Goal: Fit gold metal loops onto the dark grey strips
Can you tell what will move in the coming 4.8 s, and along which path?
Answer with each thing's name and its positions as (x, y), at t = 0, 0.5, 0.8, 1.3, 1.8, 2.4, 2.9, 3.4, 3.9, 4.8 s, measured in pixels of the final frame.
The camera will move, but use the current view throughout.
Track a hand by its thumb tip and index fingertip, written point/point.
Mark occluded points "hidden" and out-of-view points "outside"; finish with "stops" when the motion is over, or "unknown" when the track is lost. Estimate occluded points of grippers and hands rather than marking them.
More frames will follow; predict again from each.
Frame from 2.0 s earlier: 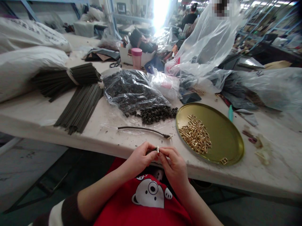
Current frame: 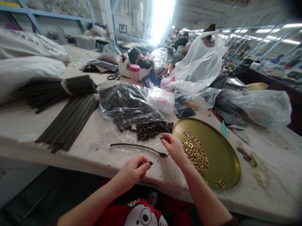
dark grey strip: (147, 164) (150, 166) (150, 169) (150, 168) (150, 167) (150, 169) (151, 177) (154, 173) (150, 182) (146, 195)
gold metal buckle: hidden hidden hidden hidden hidden (151, 168) (155, 176) (156, 172) (163, 178) hidden
small dark keeper loop: (161, 138) (155, 163) (155, 165) (155, 164) (153, 164) (153, 167) (154, 174) (156, 171) hidden hidden
left hand: (151, 164)/(149, 168) (153, 166)/(151, 169) (154, 167)/(151, 171) (151, 168)/(153, 171) (150, 167)/(154, 168) (150, 172)/(156, 164) (152, 179)/(158, 165) (155, 170)/(153, 170) (152, 183)/(152, 193) (148, 201)/(157, 187)
right hand: (162, 140)/(161, 136) (157, 166)/(152, 159) (157, 170)/(157, 163) (157, 166)/(157, 163) (155, 168)/(154, 168) (154, 170)/(153, 169) (157, 172)/(153, 165) (160, 172)/(156, 164) (156, 179)/(158, 178) (152, 191)/(152, 195)

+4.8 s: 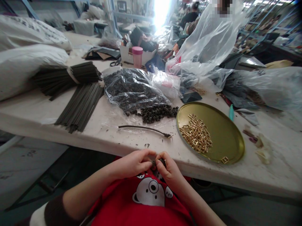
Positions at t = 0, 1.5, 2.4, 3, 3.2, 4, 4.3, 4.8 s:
dark grey strip: (152, 163) (137, 148) (139, 138) stops
small dark keeper loop: hidden (160, 149) (165, 140) stops
dark grey strip: hidden hidden hidden (141, 168) (139, 173) (155, 154) (154, 154) (154, 159)
left hand: (153, 167)/(161, 158) (158, 149)/(154, 151) (95, 107)/(92, 107) (145, 172)/(147, 170) (153, 164)/(156, 163) (161, 153)/(159, 151) (160, 153)/(158, 156) (158, 159)/(158, 160)
right hand: (157, 161)/(157, 164) (165, 149)/(160, 143) unknown

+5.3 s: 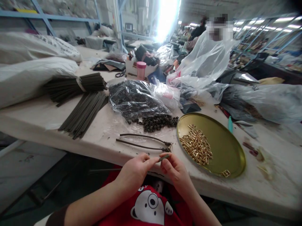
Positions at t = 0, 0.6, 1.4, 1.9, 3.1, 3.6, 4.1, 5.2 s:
dark grey strip: (131, 166) (142, 150) (150, 147) (154, 156) (154, 147) (150, 153) (146, 160) (151, 150)
small dark keeper loop: hidden (160, 125) (158, 138) (161, 150) (156, 145) (152, 151) (147, 159) (153, 149)
gold metal buckle: hidden hidden hidden hidden (188, 135) (160, 155) (158, 164) (164, 159)
left hand: (151, 166)/(160, 160) (150, 144)/(147, 147) (152, 146)/(148, 149) (154, 156)/(152, 159) (156, 149)/(158, 149) (163, 154)/(159, 156) (160, 165)/(156, 166) (154, 151)/(153, 158)
right hand: (162, 160)/(160, 157) (161, 127)/(159, 126) (159, 139)/(162, 142) (162, 152)/(159, 146) (189, 135)/(188, 136) (163, 154)/(163, 155) (160, 161)/(159, 161) (168, 154)/(168, 152)

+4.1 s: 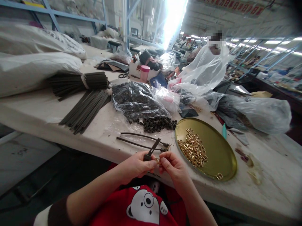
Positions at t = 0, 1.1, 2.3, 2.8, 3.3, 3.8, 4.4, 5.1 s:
dark grey strip: (148, 157) (152, 148) (155, 161) (154, 159) (154, 159) (157, 159) (153, 162) (157, 164)
small dark keeper loop: (149, 156) (154, 147) hidden hidden hidden hidden hidden hidden
gold metal buckle: (159, 161) (164, 157) (160, 161) (159, 159) (157, 159) (157, 160) (158, 159) (159, 164)
left hand: (161, 162)/(156, 164) (155, 149)/(154, 156) (158, 165)/(157, 167) (158, 161)/(157, 163) (156, 160)/(157, 165) (157, 161)/(157, 169) (157, 165)/(156, 165) (154, 162)/(151, 166)
right hand: (161, 158)/(160, 159) (168, 152)/(168, 151) (162, 157)/(160, 158) (161, 160)/(158, 158) (159, 161)/(159, 154) (157, 160)/(159, 159) (160, 159)/(160, 161) (162, 162)/(162, 161)

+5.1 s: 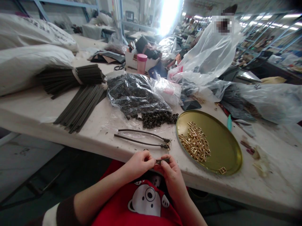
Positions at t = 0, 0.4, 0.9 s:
left hand: (153, 160)/(150, 164) (153, 161)/(150, 167) (156, 167)/(152, 169)
right hand: (161, 161)/(162, 159) (157, 168)/(160, 164) (159, 166)/(161, 165)

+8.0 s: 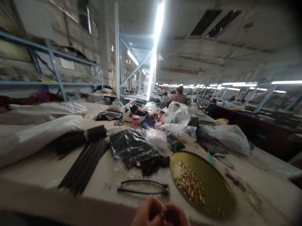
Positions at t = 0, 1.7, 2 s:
gold metal buckle: (163, 212) (154, 211) (153, 209)
left hand: (164, 206)/(163, 205) (152, 212)/(156, 211) (153, 211)/(155, 206)
right hand: (164, 202)/(165, 192) (152, 216)/(153, 209) (152, 209)/(154, 207)

